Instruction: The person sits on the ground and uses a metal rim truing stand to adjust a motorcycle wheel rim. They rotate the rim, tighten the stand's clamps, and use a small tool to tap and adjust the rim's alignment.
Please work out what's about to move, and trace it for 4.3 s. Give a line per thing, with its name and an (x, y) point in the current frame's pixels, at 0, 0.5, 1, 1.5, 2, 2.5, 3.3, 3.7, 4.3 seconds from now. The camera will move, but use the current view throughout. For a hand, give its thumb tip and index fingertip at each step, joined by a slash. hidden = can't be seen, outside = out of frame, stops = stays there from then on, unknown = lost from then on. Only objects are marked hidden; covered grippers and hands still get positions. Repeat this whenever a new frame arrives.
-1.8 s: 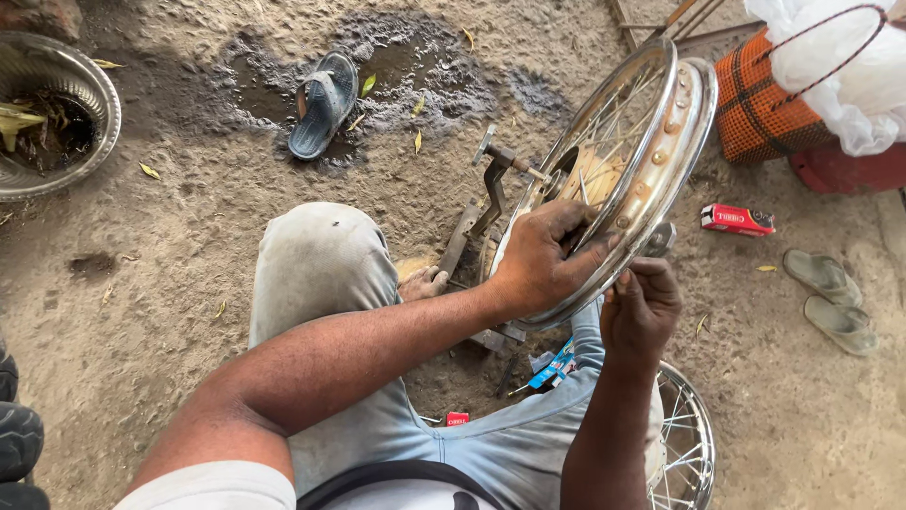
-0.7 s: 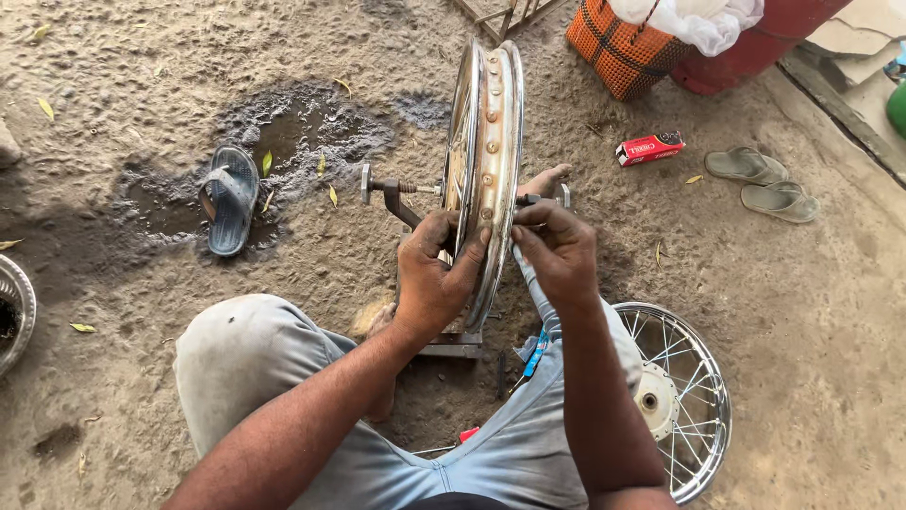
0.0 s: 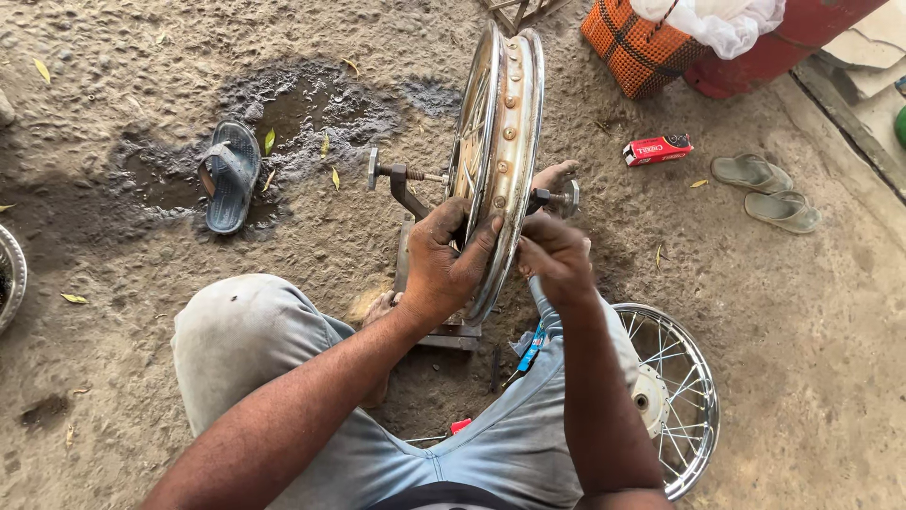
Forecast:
small metal spoke wrench: (523, 237) (533, 219) (544, 198) (544, 195) (544, 192) (544, 189) hidden hidden (542, 196)
right hand: (518, 236)/(506, 236) (495, 228)/(483, 248) (539, 204)/(539, 183) (513, 218)/(513, 219) (514, 223)/(509, 215) (555, 189)/(551, 173) (498, 238)/(486, 243) (513, 225)/(510, 221) (559, 190)/(561, 180)

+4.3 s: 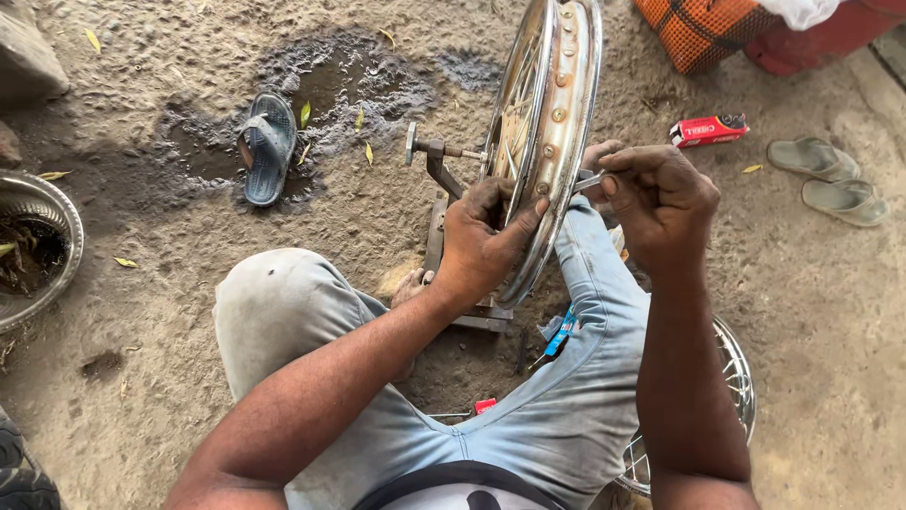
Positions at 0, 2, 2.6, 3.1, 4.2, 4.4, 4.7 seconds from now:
rust-stained spoked motorcycle wheel rim: (544, 142) hidden (467, 246) (448, 246) (467, 251) (469, 251) (460, 257)
small metal spoke wrench: (590, 180) (548, 327) (561, 306) (532, 312) stops
right hand: (609, 174)/(611, 163) (554, 323)/(543, 348) (562, 315)/(549, 318) (511, 308)/(522, 322) (502, 310)/(524, 326) stops

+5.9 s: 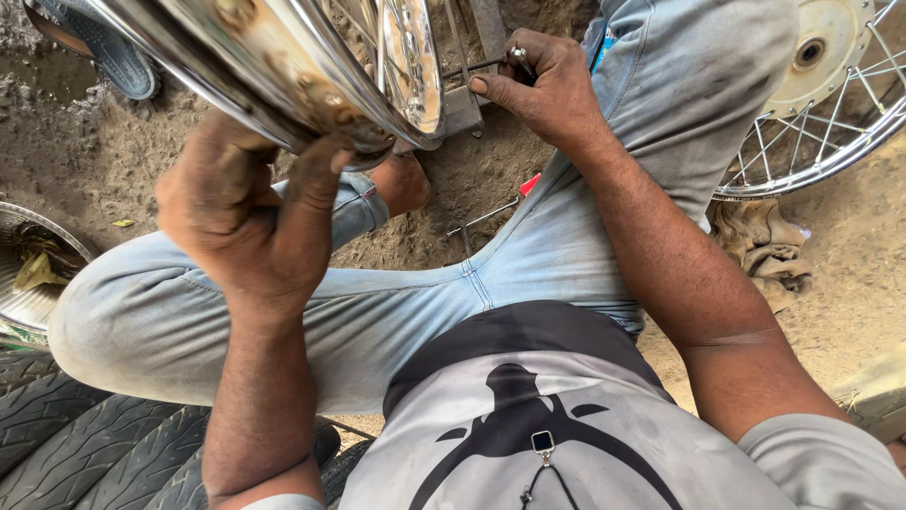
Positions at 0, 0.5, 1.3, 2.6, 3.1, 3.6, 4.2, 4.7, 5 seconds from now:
rust-stained spoked motorcycle wheel rim: (290, 64) (296, 68) (285, 51) outside outside outside outside outside outside
small metal spoke wrench: (521, 60) (520, 59) (507, 59) outside hidden hidden hidden hidden hidden
left hand: (345, 143)/(320, 117) (384, 165)/(365, 147) (350, 158)/(332, 152) outside outside outside outside outside outside
right hand: (474, 86)/(500, 83) (472, 87)/(506, 87) (474, 75)/(502, 76) outside outside outside outside outside/(467, 21) outside

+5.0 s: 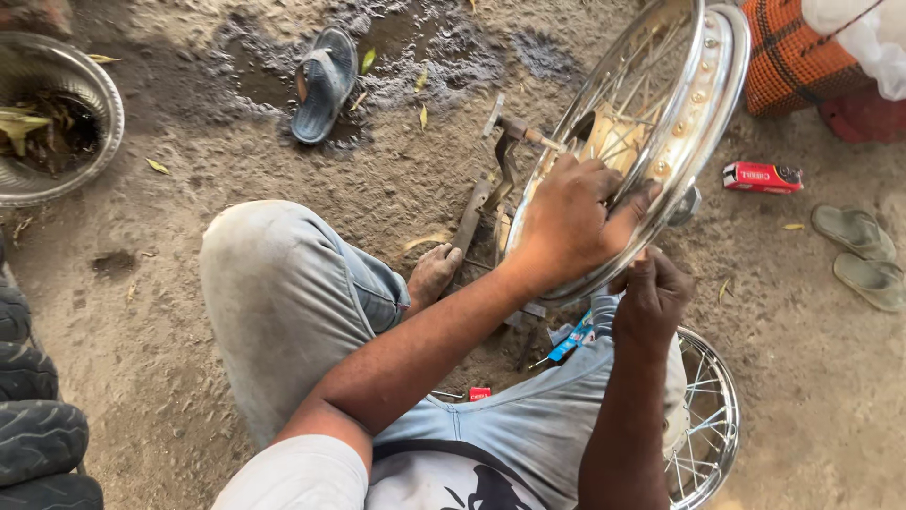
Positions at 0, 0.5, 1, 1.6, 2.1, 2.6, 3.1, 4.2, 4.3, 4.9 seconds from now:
rust-stained spoked motorcycle wheel rim: (634, 139) (634, 137) (636, 137) (642, 146) (652, 152) (650, 160) hidden (501, 234) (500, 233) (512, 240)
small metal spoke wrench: hidden hidden hidden hidden hidden (606, 263) (615, 337) (559, 306) stops
left hand: (648, 198)/(614, 203) (656, 198)/(633, 200) (656, 196)/(635, 196) (659, 188)/(641, 187) (640, 198)/(646, 180) (665, 156)/(654, 168) unknown
right hand: (646, 249)/(628, 269) (704, 181)/(666, 186) (659, 180)/(670, 175) (649, 237)/(653, 239) (593, 263)/(601, 274) (614, 273)/(592, 297) (622, 348)/(597, 357) (543, 300)/(541, 314) (544, 298)/(541, 320) (528, 302)/(538, 321)

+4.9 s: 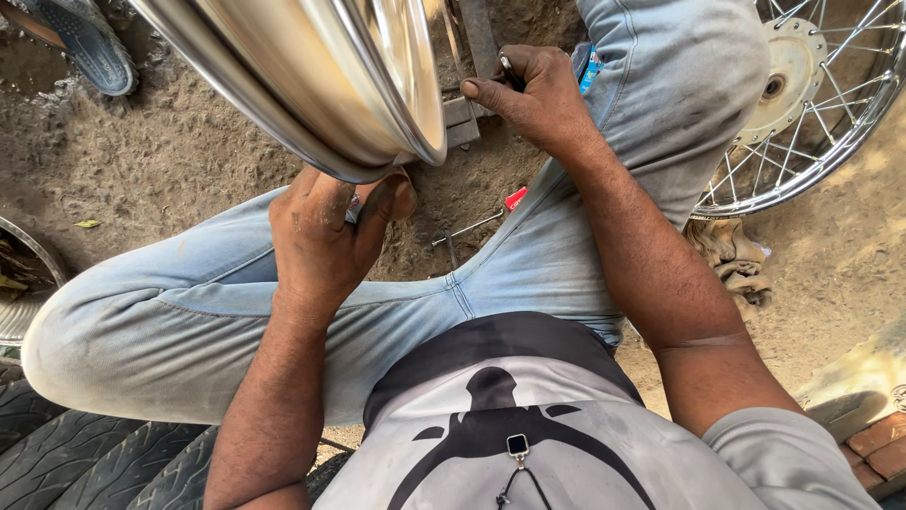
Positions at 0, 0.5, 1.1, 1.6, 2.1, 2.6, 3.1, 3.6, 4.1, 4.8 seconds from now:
rust-stained spoked motorcycle wheel rim: (323, 74) (326, 74) (309, 58) (311, 66) (325, 73) (310, 60) (283, 57) outside outside outside
small metal spoke wrench: (508, 68) (508, 68) (500, 67) (499, 69) (503, 67) (501, 69) (497, 64) (516, 12) outside outside
left hand: (395, 183)/(379, 163) (410, 161)/(403, 155) (384, 162)/(367, 146) (384, 164)/(349, 153) (402, 165)/(382, 141) (388, 164)/(382, 158) (362, 162)/(350, 155) (261, 8)/(282, 31) outside outside
right hand: (465, 90)/(498, 100) (466, 90)/(499, 98) (462, 87)/(500, 96) (459, 90)/(503, 100) (461, 87)/(500, 97) (462, 88)/(493, 97) (465, 73)/(486, 74) (526, 30)/(515, 0) outside outside

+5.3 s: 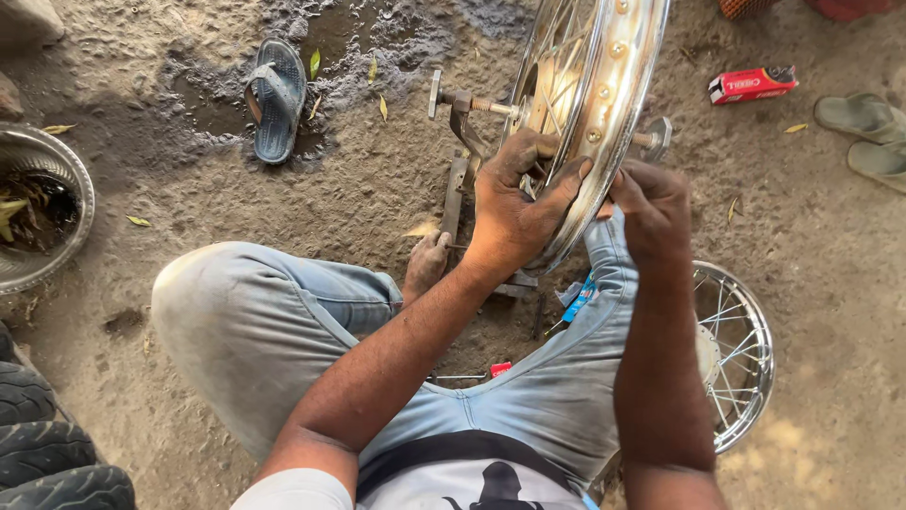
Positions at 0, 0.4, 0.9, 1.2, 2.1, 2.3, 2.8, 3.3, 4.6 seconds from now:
rust-stained spoked motorcycle wheel rim: (587, 106) (590, 102) (586, 117) (578, 154) (579, 145) (578, 134) (582, 123) (584, 126) (579, 145)
small metal spoke wrench: hidden hidden hidden hidden (602, 189) (605, 193) (610, 201) (617, 211) (590, 223)
left hand: (583, 170)/(567, 156) (583, 167)/(565, 152) (585, 163)/(568, 163) (578, 171)/(570, 162) (577, 175)/(556, 155) (578, 175)/(553, 169) (586, 171)/(568, 162) (588, 151)/(579, 154) (581, 160)/(568, 174)
right hand: (614, 169)/(597, 175) (676, 55)/(633, 66) (692, 134)/(639, 65) (615, 127)/(626, 108) (599, 183)/(592, 180) (612, 175)/(601, 170) (634, 123)/(616, 145) (603, 216)/(620, 217) (609, 221)/(585, 238)

